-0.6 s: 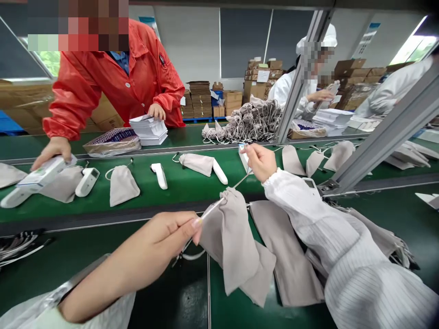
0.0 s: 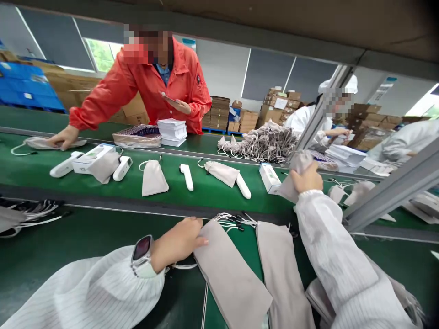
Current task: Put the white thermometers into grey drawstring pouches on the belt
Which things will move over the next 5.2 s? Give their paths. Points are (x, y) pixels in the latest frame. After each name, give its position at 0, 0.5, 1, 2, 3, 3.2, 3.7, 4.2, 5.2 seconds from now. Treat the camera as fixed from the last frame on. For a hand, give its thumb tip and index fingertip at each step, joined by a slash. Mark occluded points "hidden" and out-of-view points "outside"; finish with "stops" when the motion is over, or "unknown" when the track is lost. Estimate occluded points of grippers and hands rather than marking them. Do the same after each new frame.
white thermometer: (244, 186) (247, 187) (255, 167) hidden hidden hidden hidden hidden hidden
white thermometer: (187, 176) (187, 176) (187, 176) (187, 176) (187, 176) (187, 176) (254, 176) (232, 198) (234, 199)
grey drawstring pouch: (232, 274) (232, 274) (244, 275) (244, 279) (249, 244) (245, 254) (277, 176) stops
left hand: (209, 234)/(204, 233) (208, 236)/(211, 242) (223, 234)/(222, 246) (231, 237)/(233, 244) (210, 213)/(192, 241) (219, 218)/(219, 231) (212, 244)/(214, 237) (208, 241)/(209, 248) (209, 243)/(206, 253)
right hand: (289, 169)/(303, 165) (249, 192)/(251, 178) (266, 174)/(267, 158) (251, 192)/(262, 178) (251, 197)/(238, 192) (230, 235)/(221, 200) (258, 180)/(260, 170) (238, 196)/(241, 182) (241, 191)/(248, 175)

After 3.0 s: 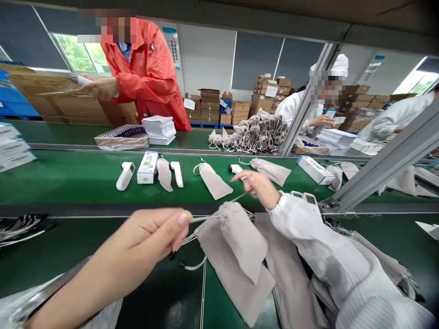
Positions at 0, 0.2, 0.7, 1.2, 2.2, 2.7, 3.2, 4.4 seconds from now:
white thermometer: (237, 171) (237, 171) (246, 168) (219, 194) (221, 194) (221, 198) hidden hidden
white thermometer: (177, 173) (177, 173) (177, 173) (177, 173) (177, 173) (177, 173) hidden (258, 158)
grey drawstring pouch: (241, 238) (238, 247) (269, 166) (269, 166) (269, 166) (269, 166) (269, 166) hidden
grey drawstring pouch: (235, 279) (235, 279) (235, 279) (201, 286) (208, 289) (204, 284) (214, 264) hidden
grey drawstring pouch: hidden hidden hidden hidden hidden hidden (247, 278) (196, 279)
left hand: (192, 213)/(176, 244) (202, 217)/(206, 230) (205, 241)/(207, 234) (202, 239)/(204, 246) (202, 241)/(200, 251) (211, 230)/(210, 243) (199, 216)/(193, 226) (168, 232)/(171, 241)
right hand: (239, 190)/(228, 186) (220, 232)/(209, 197) (251, 172)/(252, 162) (227, 191)/(229, 176) (229, 186)/(236, 168) (227, 189)/(228, 176) (236, 186)/(231, 184) (256, 152)/(265, 142)

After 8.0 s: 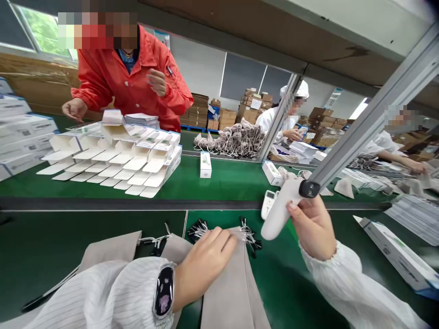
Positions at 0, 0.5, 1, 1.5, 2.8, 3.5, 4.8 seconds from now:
white thermometer: (285, 207) (243, 204) (188, 205) hidden hidden hidden hidden
grey drawstring pouch: (228, 288) (218, 291) (200, 288) (181, 282) hidden hidden hidden
grey drawstring pouch: hidden hidden hidden hidden hidden (150, 307) (9, 314)
left hand: (226, 248)/(236, 244) (213, 244)/(215, 250) (209, 235)/(201, 249) (213, 222)/(207, 231) unknown
right hand: (291, 204)/(295, 185) (266, 198)/(274, 179) (224, 202)/(227, 189) (211, 223)/(196, 248) unknown

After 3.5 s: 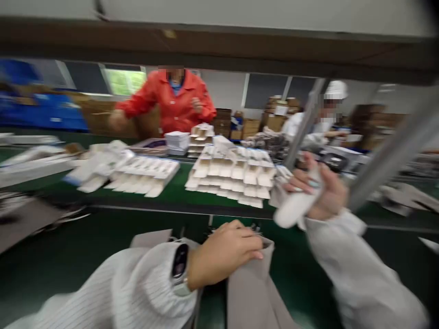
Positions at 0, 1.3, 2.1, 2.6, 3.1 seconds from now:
white thermometer: (338, 220) (338, 220) (338, 220) (252, 197) (227, 230)
grey drawstring pouch: (248, 288) (171, 266) hidden hidden hidden
grey drawstring pouch: hidden hidden (177, 274) (150, 272) (102, 274)
left hand: (267, 258)/(260, 259) (179, 222)/(163, 243) (166, 256)/(184, 246) (142, 270)/(157, 250) (94, 269)/(92, 277)

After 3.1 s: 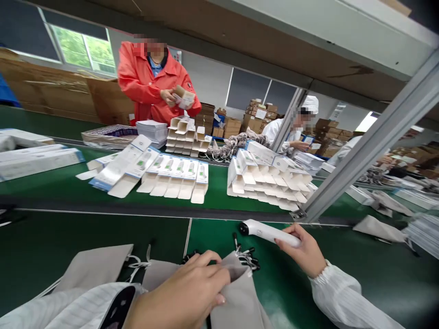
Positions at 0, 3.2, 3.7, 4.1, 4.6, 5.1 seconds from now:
stack of grey pouches: hidden (158, 250) (269, 281) (255, 268) stops
right hand: (279, 241)/(284, 237) (56, 226)/(93, 214) (226, 317)/(221, 279) unknown

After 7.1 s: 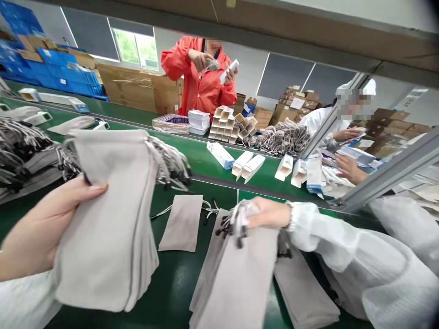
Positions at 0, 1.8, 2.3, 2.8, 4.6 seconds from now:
bundle of grey pouches: (110, 224) (198, 248) (202, 282) (192, 293) (153, 205)
left hand: (103, 186)/(112, 182) (169, 216)/(164, 196) (171, 246)/(183, 224) unknown
right hand: (246, 223)/(238, 223) (188, 195)/(185, 192) (197, 232)/(187, 224) outside/(186, 274) unknown

